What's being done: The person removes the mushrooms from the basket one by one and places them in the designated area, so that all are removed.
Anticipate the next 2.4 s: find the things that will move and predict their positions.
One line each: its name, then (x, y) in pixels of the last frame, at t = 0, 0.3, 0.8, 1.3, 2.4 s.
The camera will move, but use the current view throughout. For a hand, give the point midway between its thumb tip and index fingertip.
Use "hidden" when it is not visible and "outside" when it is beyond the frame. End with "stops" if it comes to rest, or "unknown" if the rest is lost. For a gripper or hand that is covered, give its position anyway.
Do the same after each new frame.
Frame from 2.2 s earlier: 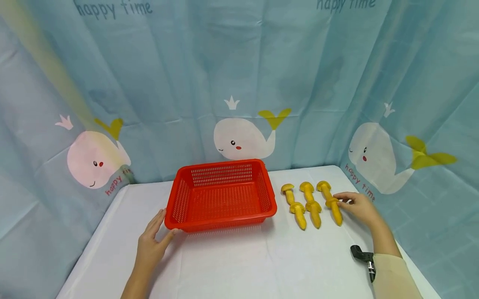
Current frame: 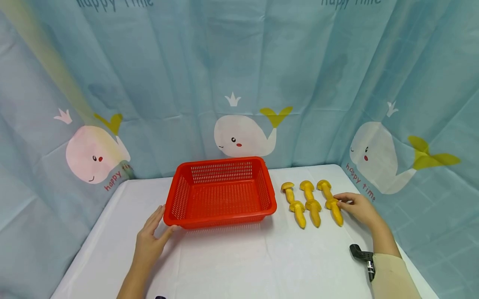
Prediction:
right hand: (332, 202) (333, 202) (334, 198) (336, 194) (331, 191)

